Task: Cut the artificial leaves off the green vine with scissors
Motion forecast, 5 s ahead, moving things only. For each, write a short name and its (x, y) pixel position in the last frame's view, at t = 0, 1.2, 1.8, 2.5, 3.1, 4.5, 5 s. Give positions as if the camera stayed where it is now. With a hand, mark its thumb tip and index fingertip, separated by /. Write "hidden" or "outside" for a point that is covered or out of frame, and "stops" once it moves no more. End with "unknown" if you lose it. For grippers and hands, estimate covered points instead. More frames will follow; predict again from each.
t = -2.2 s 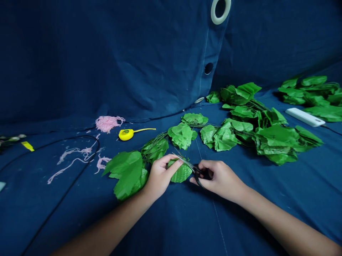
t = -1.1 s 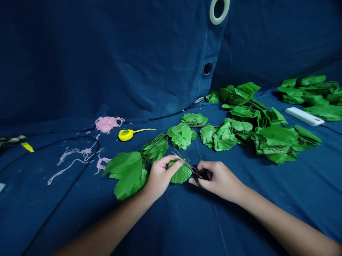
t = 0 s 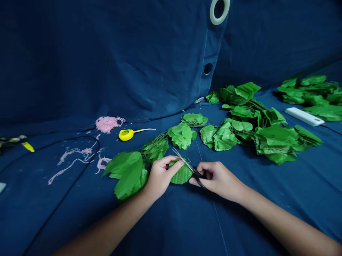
black-handled scissors: (192, 169) (195, 163) (200, 158) (198, 160) (194, 170) stops
single green artificial leaf: (181, 172) (177, 165) (186, 170) (179, 163) (174, 161) (174, 164) (174, 164)
left hand: (183, 162)/(184, 162) (177, 158)/(173, 149) (187, 169)/(183, 155) (183, 163)/(184, 161) (181, 161)/(178, 158) (183, 163)/(182, 164) (183, 162)/(182, 164)
right hand: (192, 184)/(204, 181) (193, 176)/(204, 177) (194, 176)/(206, 172) (193, 175)/(203, 174) (190, 182)/(198, 187) (191, 184)/(196, 184) (190, 185)/(197, 184)

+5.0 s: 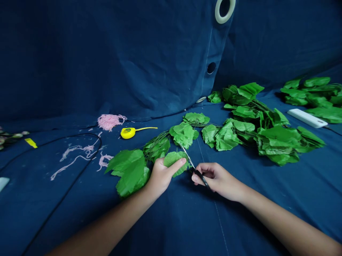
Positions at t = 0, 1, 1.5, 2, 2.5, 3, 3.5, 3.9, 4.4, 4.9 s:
right hand: (192, 184)/(198, 183) (193, 182)/(193, 186) (191, 181)/(191, 184) (191, 179)/(191, 183) (191, 180)/(192, 184) (191, 180)/(194, 184) (191, 180)/(195, 184) (190, 180)/(195, 184) (191, 180)/(198, 184) (191, 183)/(203, 185)

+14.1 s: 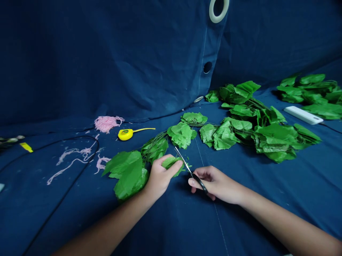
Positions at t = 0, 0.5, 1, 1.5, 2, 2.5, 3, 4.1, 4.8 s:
black-handled scissors: (191, 172) (191, 172) (191, 172) (192, 172) (192, 172) (193, 168) (196, 161) (206, 153) (201, 153)
single green artificial leaf: (173, 166) (173, 166) (173, 166) (173, 166) (172, 165) (172, 165) (181, 169) (190, 163) (186, 171)
left hand: (182, 162)/(175, 169) (183, 162)/(175, 169) (183, 162)/(174, 170) (183, 162)/(174, 169) (181, 160)/(173, 168) (180, 161)/(175, 165) (181, 168)/(180, 171) (165, 155)/(181, 166) (189, 170)/(186, 172)
right hand: (189, 185)/(194, 189) (189, 184)/(195, 190) (189, 185)/(198, 188) (190, 184)/(198, 189) (190, 184)/(196, 189) (190, 179)/(202, 183) (193, 171)/(197, 178) (197, 168)/(208, 167) (195, 168)/(204, 168)

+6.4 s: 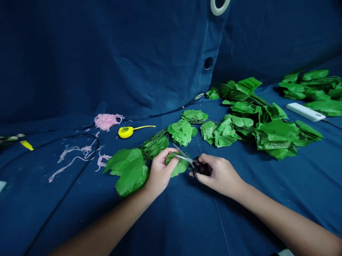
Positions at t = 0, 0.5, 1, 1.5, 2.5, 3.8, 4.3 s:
single green artificial leaf: (178, 164) (183, 164) (183, 165) (183, 166) stops
right hand: (194, 174)/(202, 170) (198, 170)/(202, 166) (200, 168)/(203, 161) stops

